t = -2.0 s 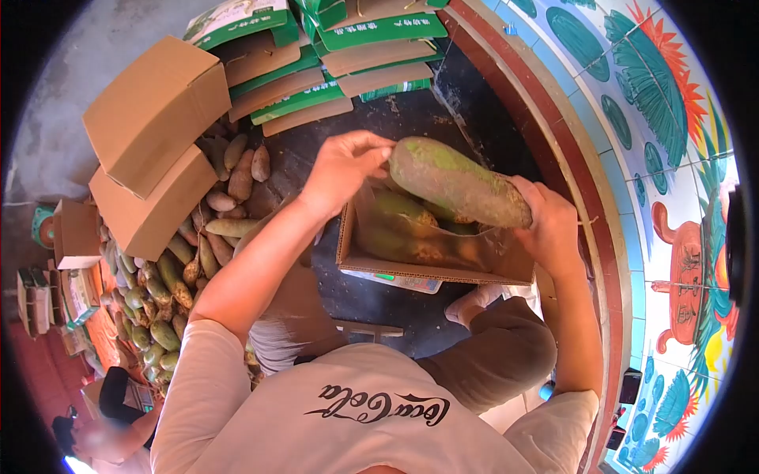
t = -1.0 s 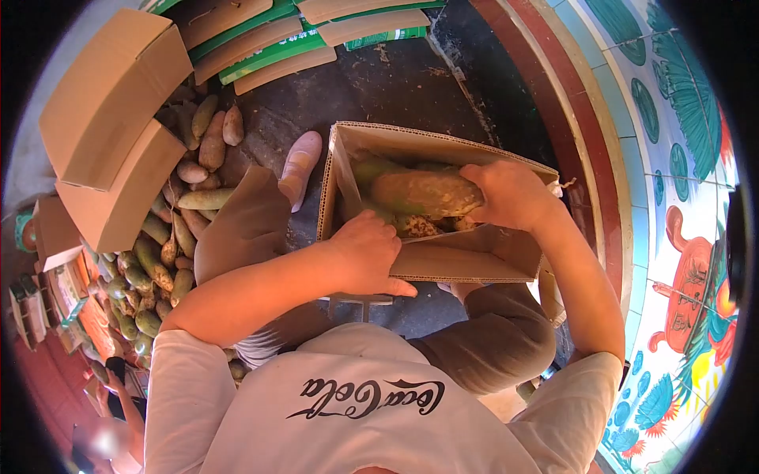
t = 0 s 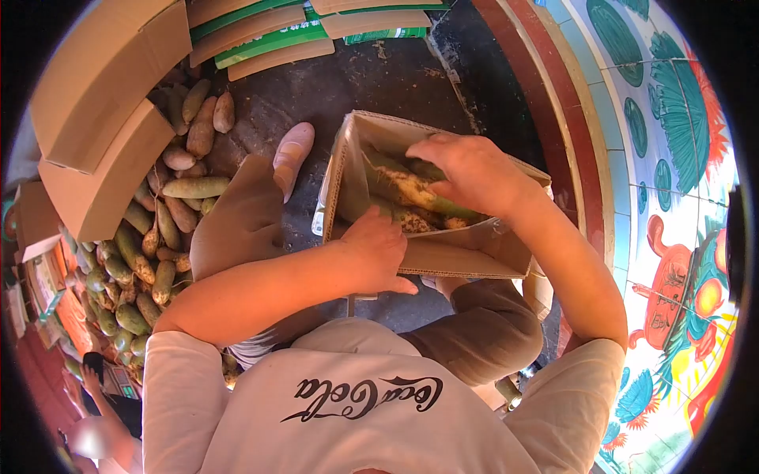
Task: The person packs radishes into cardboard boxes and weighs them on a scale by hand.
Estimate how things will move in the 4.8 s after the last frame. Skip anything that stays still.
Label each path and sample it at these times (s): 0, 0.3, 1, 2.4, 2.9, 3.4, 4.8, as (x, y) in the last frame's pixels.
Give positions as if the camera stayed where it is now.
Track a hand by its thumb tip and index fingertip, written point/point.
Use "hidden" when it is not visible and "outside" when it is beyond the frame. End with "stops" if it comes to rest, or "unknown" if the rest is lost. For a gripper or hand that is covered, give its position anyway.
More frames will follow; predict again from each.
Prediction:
left hand: (406, 291)/(386, 245) (408, 291)/(389, 243) (411, 279)/(395, 229) (318, 166)/(302, 164) (286, 164)/(258, 138) (172, 268)/(172, 269) (244, 354)/(243, 349)
right hand: (435, 183)/(420, 155) (445, 213)/(438, 182) (447, 220)/(436, 189) (517, 224)/(524, 214) (544, 231)/(551, 225) (569, 247)/(565, 238) (572, 237)/(575, 235)

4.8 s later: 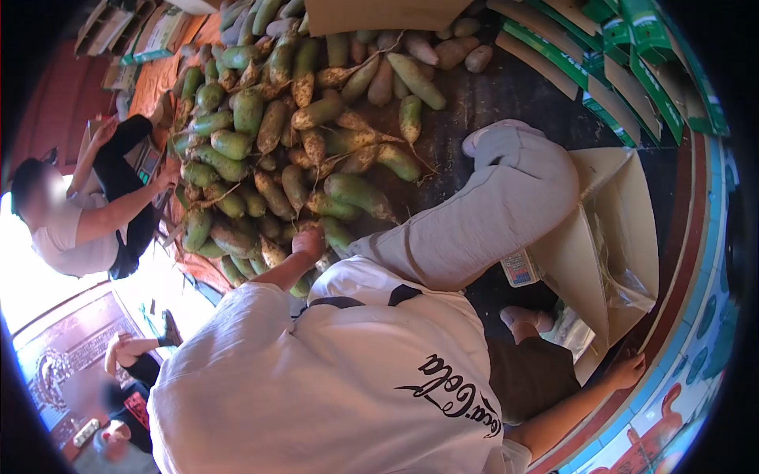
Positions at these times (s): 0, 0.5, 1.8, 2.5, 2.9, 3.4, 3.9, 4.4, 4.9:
plump green radish with a brown root end: hidden hidden (375, 45) (477, 12) (476, 4) (528, 27) (562, 39) (603, 18) outside
left hand: (319, 240)/(320, 236) (296, 288)/(296, 285) (324, 27)/(310, 11) outside outside outside outside outside outside
right hand: (643, 352)/(641, 354) (642, 344)/(641, 350) (672, 245)/(684, 230) (525, 75)/(558, 14) (528, 60)/(536, 21) (590, 87)/(565, 47) (630, 87)/(579, 71) (635, 73)/(621, 49) outside

